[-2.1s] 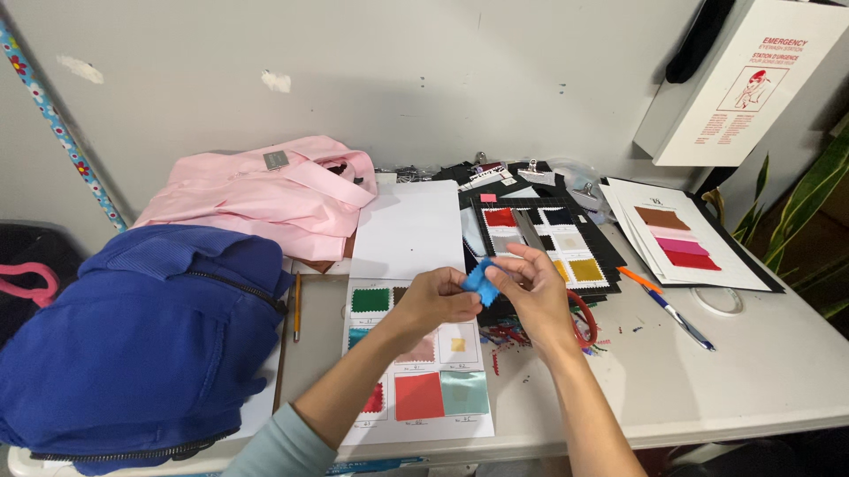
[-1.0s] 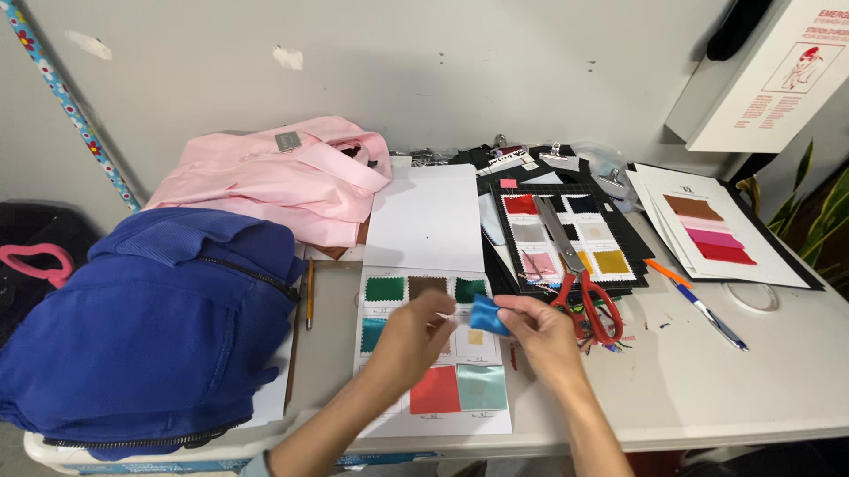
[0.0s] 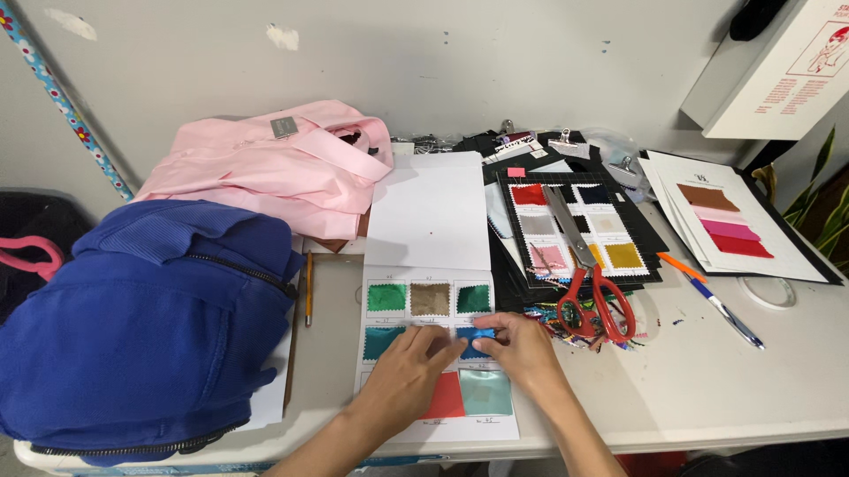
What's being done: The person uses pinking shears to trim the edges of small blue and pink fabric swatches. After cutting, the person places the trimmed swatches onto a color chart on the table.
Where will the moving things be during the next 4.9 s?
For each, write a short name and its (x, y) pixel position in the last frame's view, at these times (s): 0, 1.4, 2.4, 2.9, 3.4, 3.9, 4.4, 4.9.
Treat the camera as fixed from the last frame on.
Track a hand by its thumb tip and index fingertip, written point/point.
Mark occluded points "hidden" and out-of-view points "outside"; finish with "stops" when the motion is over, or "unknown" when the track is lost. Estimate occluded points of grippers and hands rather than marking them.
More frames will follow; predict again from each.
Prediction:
left hand: (430, 363)/(463, 342) (428, 368)/(462, 346) (431, 366)/(462, 346) (430, 366)/(462, 346) (438, 366)/(463, 346) (439, 369)/(463, 345) (392, 347)/(419, 312) (376, 380)/(402, 355)
right hand: (474, 343)/(473, 324) (481, 327)/(481, 322) (485, 331)/(490, 319) (483, 330)/(494, 311) (466, 370)/(488, 313) (487, 361)/(512, 314) (496, 361)/(518, 303) (465, 384)/(476, 332)

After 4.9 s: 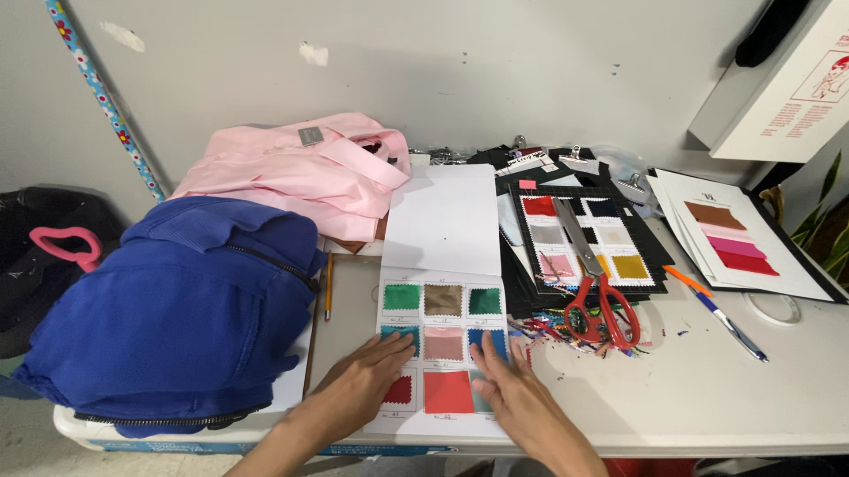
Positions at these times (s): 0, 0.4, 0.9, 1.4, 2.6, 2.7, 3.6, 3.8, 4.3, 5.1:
coral pink fabric swatch: (448, 392) (448, 392) (448, 392) (448, 392) (440, 405) (438, 407) (439, 414) (439, 413) (444, 413) (468, 392)
left hand: (388, 374)/(414, 352) (383, 376)/(412, 352) (371, 388)/(394, 336) (387, 408)/(395, 350) (419, 386)/(429, 347) stops
right hand: (474, 380)/(486, 332) (425, 372)/(432, 318) (422, 375)/(410, 363) (464, 373)/(456, 365) (440, 391)/(438, 400) (443, 387)/(439, 400) (447, 400)/(449, 412) (451, 401)/(450, 412) (458, 407)/(458, 420) (486, 400)/(484, 397)

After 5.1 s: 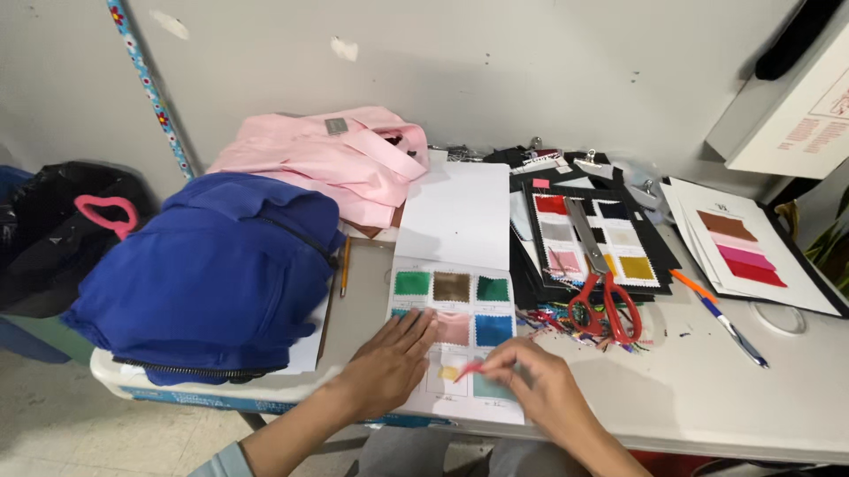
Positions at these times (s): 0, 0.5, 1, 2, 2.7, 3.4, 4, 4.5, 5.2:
coral pink fabric swatch: (471, 368) (509, 351) (555, 313) (550, 270) (541, 265) (587, 197) (596, 194) (609, 198) (615, 205)
red-handled pinking shears: (597, 265) (597, 265) (597, 265) (597, 262) (626, 255) (630, 273) (628, 281) stops
left hand: (427, 364)/(437, 324) (519, 343)/(505, 320) (538, 312)/(522, 296) (553, 283)/(554, 260) (550, 278)/(547, 250) (600, 203)/(596, 183) (610, 204)/(606, 182) (620, 207)/(617, 186) (624, 213)/(622, 193)
right hand: (488, 377)/(486, 373) (510, 343)/(511, 325) (559, 327)/(577, 338) (582, 317)/(622, 303) (618, 297)/(614, 303) (613, 346)/(595, 311) (625, 359)/(583, 314) (624, 365)/(575, 325) (624, 365)/(581, 329)

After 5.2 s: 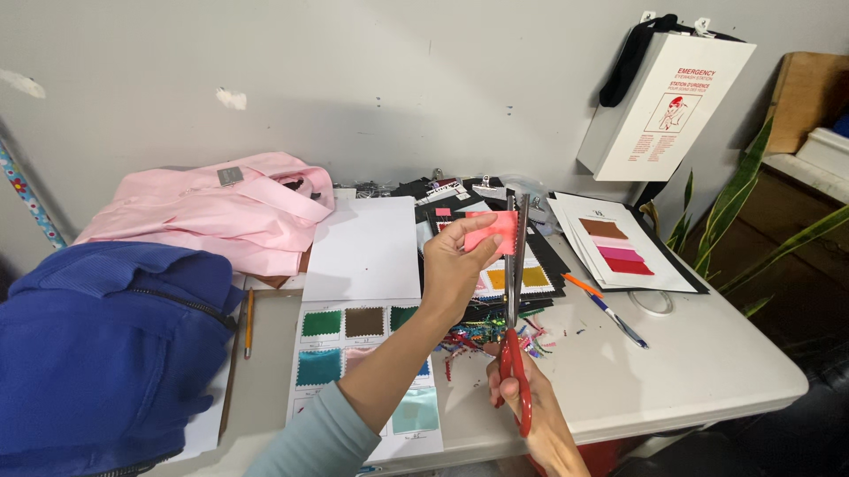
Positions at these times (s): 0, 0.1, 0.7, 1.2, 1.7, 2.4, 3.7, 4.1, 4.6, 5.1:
coral pink fabric swatch: (491, 232) (492, 233) (492, 235) (494, 237) (494, 240) (498, 266) (490, 242) (481, 223) stops
red-handled pinking shears: (512, 305) (512, 306) (512, 307) (514, 309) (514, 312) (559, 253) (552, 263) (516, 303) (507, 304) (503, 303)
left hand: (499, 238)/(495, 220) (499, 238)/(496, 221) (500, 240)/(496, 222) (501, 242)/(497, 224) (502, 246)/(498, 227) (505, 294)/(487, 229) (481, 236)/(478, 247) (472, 210)/(470, 230) (475, 213)/(474, 229) (474, 218)/(477, 226)
right hand: (513, 381)/(484, 349) (512, 381)/(485, 350) (505, 378)/(484, 360) (497, 378)/(487, 370) (496, 381)/(487, 373) (521, 298)/(527, 296) (528, 304)/(511, 291) (518, 380)/(481, 338) (507, 379)/(478, 349) (502, 369)/(476, 350)

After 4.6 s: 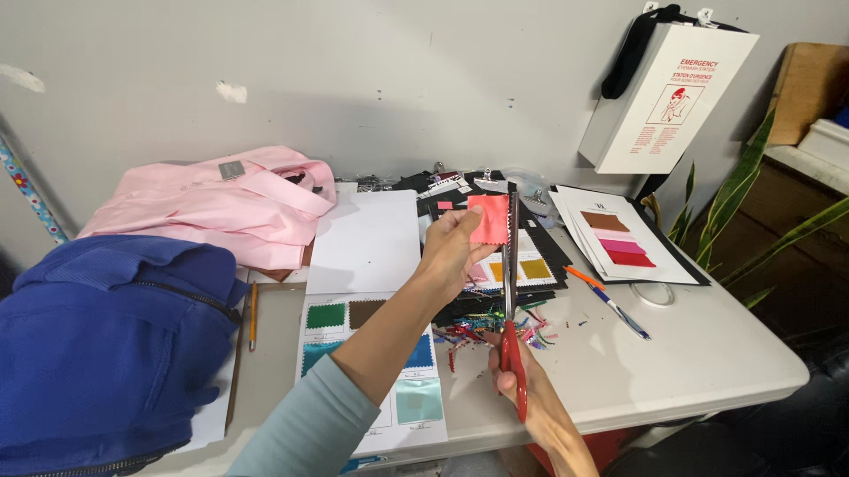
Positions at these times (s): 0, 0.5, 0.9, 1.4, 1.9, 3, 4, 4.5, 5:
coral pink fabric swatch: (488, 219) (488, 221) (488, 222) (487, 225) (487, 227) (487, 228) (469, 231) (471, 238) (469, 244)
red-handled pinking shears: (511, 298) (507, 297) (506, 297) (506, 300) (505, 301) (504, 303) (519, 305) (512, 311) (516, 316)
left hand: (479, 207)/(478, 223) (478, 212)/(480, 220) (479, 212)/(480, 222) (477, 213)/(479, 225) (477, 214)/(479, 224) (478, 217)/(480, 229) (472, 226)/(470, 225) (476, 223)/(478, 228) (476, 231)/(476, 239)
right hand: (512, 372)/(482, 343) (507, 363)/(480, 344) (493, 353)/(480, 350) (486, 354)/(483, 358) (485, 352)/(487, 361) (482, 355)/(493, 367) (518, 362)/(497, 346) (534, 382)/(491, 352) (539, 382)/(501, 359)

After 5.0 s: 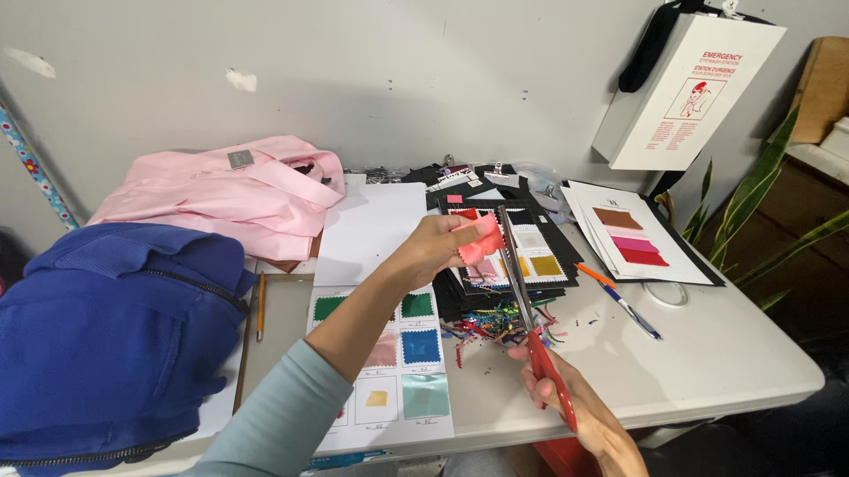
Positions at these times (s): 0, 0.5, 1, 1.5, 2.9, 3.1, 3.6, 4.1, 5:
red-handled pinking shears: (527, 313) (519, 313) (518, 316) (521, 321) (519, 319) (518, 320) stops
right hand: (549, 381)/(509, 356) (541, 384)/(498, 360) (544, 389)/(497, 362) (533, 386)/(504, 372) (523, 386)/(497, 372) (536, 396)/(494, 371) (531, 392)/(496, 373) (515, 391)/(497, 373) (512, 403)/(499, 385)

